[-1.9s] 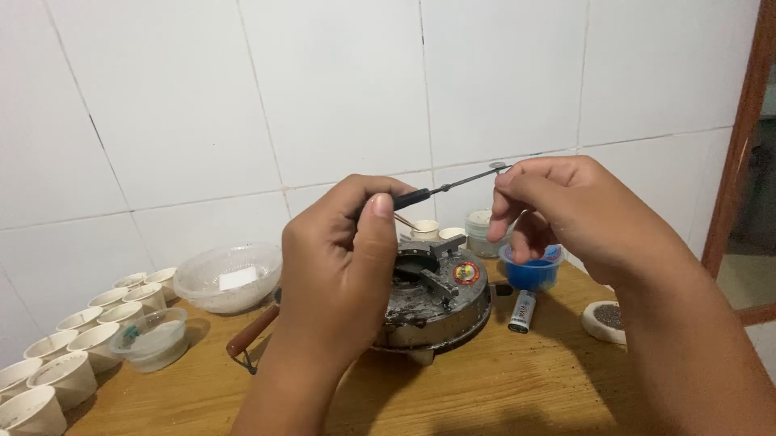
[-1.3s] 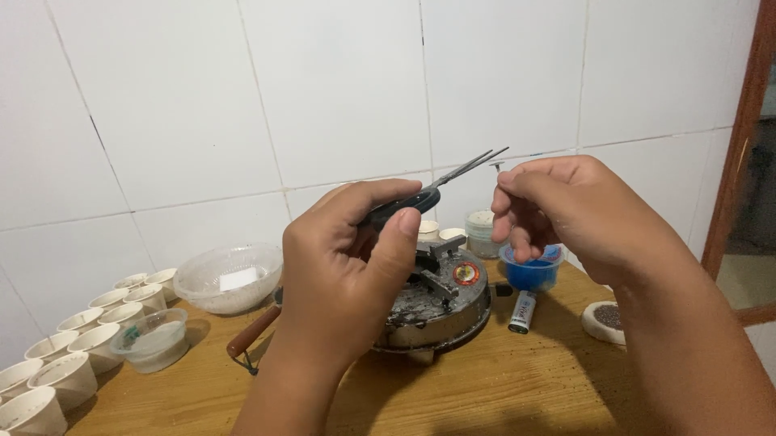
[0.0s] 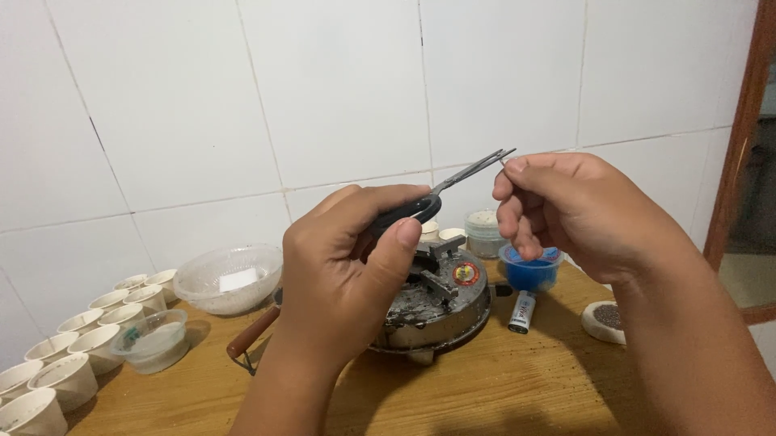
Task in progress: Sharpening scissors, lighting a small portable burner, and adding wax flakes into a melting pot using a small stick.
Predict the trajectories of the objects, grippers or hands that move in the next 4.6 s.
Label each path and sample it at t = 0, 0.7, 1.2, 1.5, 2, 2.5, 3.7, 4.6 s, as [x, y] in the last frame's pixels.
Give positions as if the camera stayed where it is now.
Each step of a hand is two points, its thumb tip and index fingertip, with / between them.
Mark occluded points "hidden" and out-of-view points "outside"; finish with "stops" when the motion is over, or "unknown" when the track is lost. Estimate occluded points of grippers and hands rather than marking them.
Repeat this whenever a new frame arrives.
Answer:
black-handled scissors: [434, 191] [423, 179] [434, 184] [440, 185] [445, 188] [447, 197] [406, 173] [333, 188]
small wick with metal tab: [502, 162] [511, 151] [499, 161] [503, 160] [505, 160] [511, 163] [487, 160] [388, 198]
left hand: [411, 222]/[426, 197] [373, 199]/[402, 184] [388, 199]/[415, 181] [401, 206]/[420, 178] [416, 217]/[427, 183] [434, 242]/[430, 188] [345, 171]/[352, 245] [302, 164]/[301, 232]
right hand: [509, 163]/[499, 198] [518, 158]/[511, 189] [504, 165]/[497, 201] [506, 165]/[498, 201] [505, 168]/[503, 205] [511, 173]/[527, 207] [491, 172]/[462, 189] [512, 316]/[540, 319]

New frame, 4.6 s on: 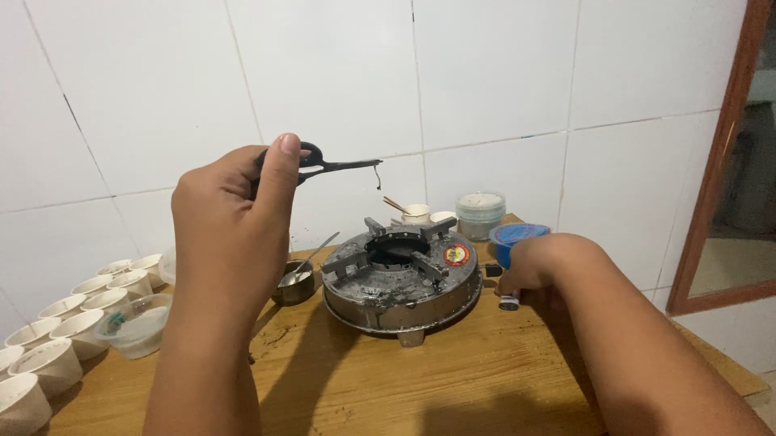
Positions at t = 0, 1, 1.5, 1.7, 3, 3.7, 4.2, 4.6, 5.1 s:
black-handled scissors: [320, 166] [328, 139] [339, 143] [353, 146] [380, 156] [373, 171] [365, 168] [342, 164] [363, 227]
small wick with metal tab: [377, 177] [402, 130] [414, 138] [434, 139] [472, 136] [461, 156] [455, 153] [424, 155] [394, 245]
white lighter with green apple print: [509, 297] [450, 217] [452, 214] [460, 218] [475, 216] [472, 216] [471, 214] [500, 200] [538, 191]
left hand: [287, 139]/[287, 212] [276, 134]/[313, 150] [288, 138]/[320, 179] [290, 139]/[314, 203] [297, 133]/[348, 153] [293, 145]/[315, 188] [284, 143]/[338, 172] [272, 140]/[314, 173] [386, 219]/[379, 242]
right hand: [502, 298]/[529, 300] [447, 201]/[432, 230] [441, 187]/[430, 213] [477, 151]/[453, 234] [464, 186]/[475, 241] [468, 188]/[475, 239] [470, 188]/[473, 240] [543, 156]/[489, 217] [579, 157]/[516, 195]

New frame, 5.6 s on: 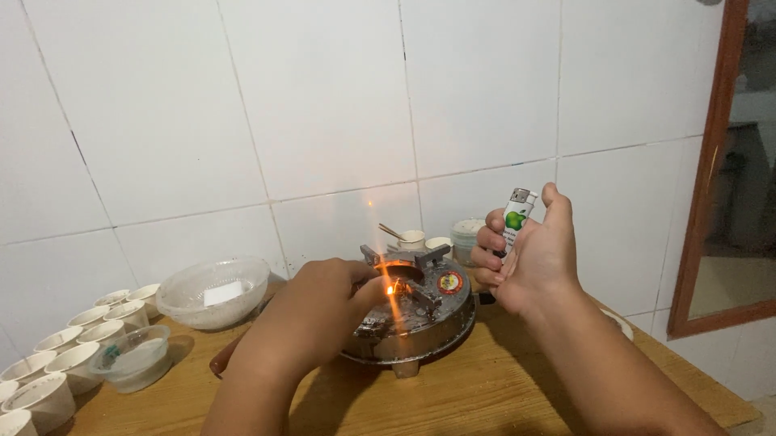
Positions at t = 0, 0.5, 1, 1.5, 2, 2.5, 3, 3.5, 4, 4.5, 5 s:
black-handled scissors: [371, 276] [375, 275] [355, 281] [372, 272] [328, 265] [288, 234] [370, 265] [376, 255] [366, 253] [351, 251] [339, 249]
small wick with metal tab: [390, 291] [391, 291] [383, 289] [383, 282] [383, 274] [358, 227] [396, 285] [392, 289] [383, 287] [390, 263] [363, 271]
white lighter with green apple print: [515, 220] [509, 223] [504, 223] [499, 224] [495, 225] [519, 217] [517, 218] [517, 217] [517, 219] [474, 238] [494, 285]
left hand: [389, 279]/[382, 316] [383, 285]/[378, 318] [363, 292]/[352, 307] [391, 285]/[370, 294] [354, 256]/[334, 278] [315, 223]/[302, 253] [370, 240]/[355, 254] [386, 248]/[374, 253] [363, 242]/[351, 243] [336, 245]/[334, 246] [339, 237]/[333, 251]
right hand: [546, 186]/[504, 228] [535, 187]/[500, 232] [529, 185]/[495, 232] [522, 184]/[491, 234] [515, 187]/[489, 236] [545, 185]/[506, 226] [541, 187]/[498, 221] [541, 184]/[498, 221] [542, 185]/[498, 222] [452, 257]/[488, 274] [477, 307]/[502, 306]

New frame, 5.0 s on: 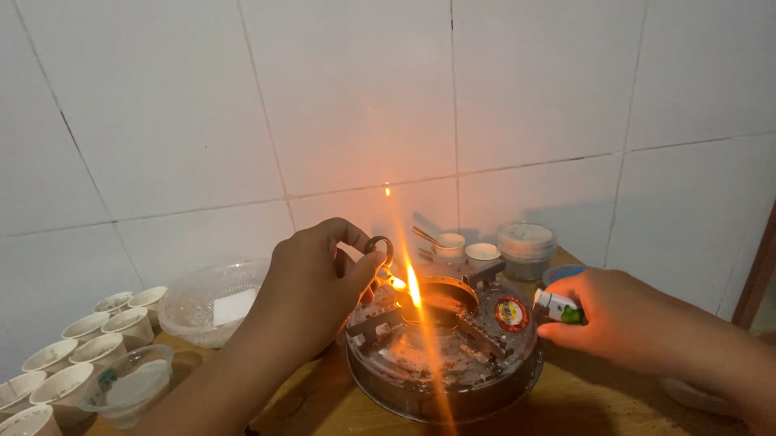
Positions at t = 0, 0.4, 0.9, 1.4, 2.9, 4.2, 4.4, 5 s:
black-handled scissors: [382, 266] [398, 286] [432, 255] [408, 243] [332, 268] [585, 181] [555, 215] [581, 249]
white lighter with green apple print: [561, 308] [558, 315] [559, 318] [565, 321] [564, 314] [575, 363] stops
left hand: [383, 252]/[374, 269] [414, 302]/[405, 307] [422, 266]/[419, 269] [410, 238]/[401, 246] [332, 302]/[304, 312] [546, 260]/[526, 282] [529, 295]/[530, 307] [335, 314]/[332, 317]
right hand: [538, 332]/[573, 335] [559, 340]/[579, 342] [550, 343]/[551, 340] [551, 344]/[566, 348] [557, 310]/[582, 330] [564, 258]/[523, 263] [538, 229]/[475, 224] [570, 281]/[572, 270]

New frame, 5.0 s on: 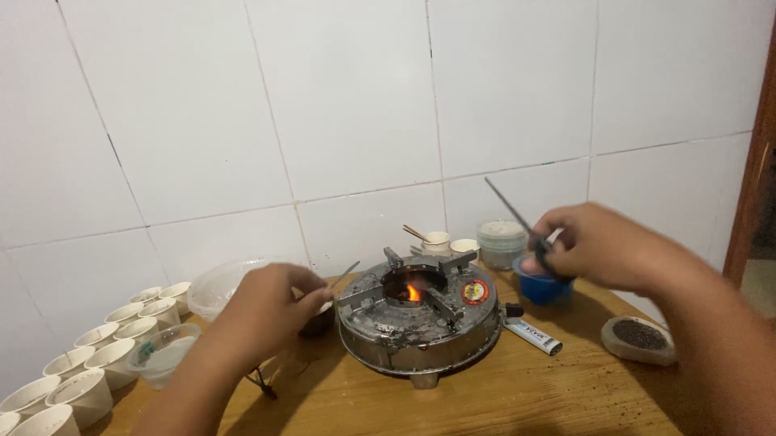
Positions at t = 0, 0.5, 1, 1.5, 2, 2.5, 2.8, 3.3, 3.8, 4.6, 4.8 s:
black-handled scissors: [533, 239] [507, 273] [513, 238] [512, 213] [518, 228] [507, 244] [495, 249] [478, 247] [454, 261] [418, 275] [420, 278]
round metal portable burner: [420, 319] [420, 319] [421, 318] [424, 314] [410, 304] [407, 300] [404, 296] [398, 288] [393, 287] stops
left hand: [330, 294]/[328, 299] [339, 303]/[344, 302] [344, 303]/[344, 311] [351, 303]/[342, 315] [345, 279]/[345, 276] [342, 274]/[344, 266] [343, 264]/[345, 256] [343, 234]/[347, 235] [339, 233]/[340, 231] [337, 233]/[340, 230] [334, 240]/[340, 235]
right hand: [524, 266]/[529, 258] [517, 310]/[523, 291] [515, 261]/[502, 244] [522, 238]/[513, 237] [531, 253]/[525, 238] [526, 249]/[512, 251] [519, 255]/[505, 258] [503, 258]/[485, 249] [463, 264]/[457, 260] [430, 282]/[438, 279] [432, 295]/[438, 288]

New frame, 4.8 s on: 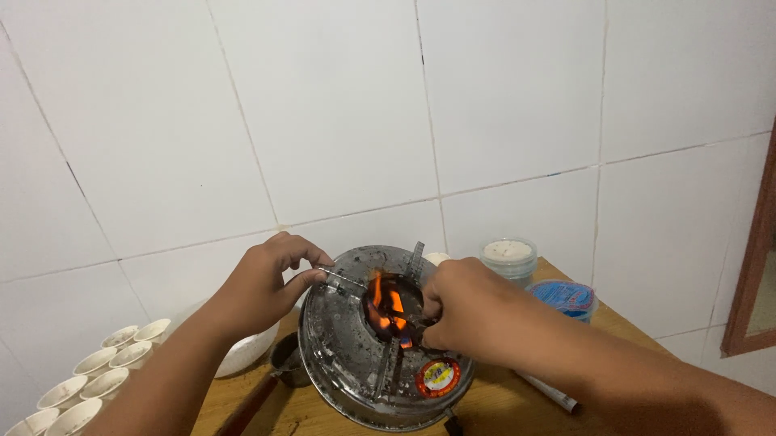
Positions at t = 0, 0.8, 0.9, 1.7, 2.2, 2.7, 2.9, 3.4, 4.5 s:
black-handled scissors: [422, 322] [420, 324] [417, 321] [453, 314] [495, 279] [572, 261] [614, 259] [697, 330] [571, 279]
small wick with metal tab: hidden hidden hidden [399, 302] [406, 263] [460, 232] [494, 229] [515, 300] [507, 279]
round metal portable burner: [388, 337] [394, 342] [394, 342] [396, 345] [420, 373] [403, 376] stops
left hand: [323, 276]/[329, 269] [322, 292]/[328, 284] [320, 291]/[326, 283] [320, 299]/[326, 296] [333, 335]/[330, 340] [321, 346]/[306, 360] [316, 359]/[310, 365] [90, 289]/[108, 271] [279, 283]/[254, 269]
right hand: [436, 341]/[443, 334] [430, 339]/[442, 327] [426, 336]/[438, 323] [462, 324]/[470, 316] [511, 284]/[508, 285] [597, 265]/[583, 269] [659, 257]/[635, 267] [744, 364]/[705, 326] [585, 290]/[589, 289]

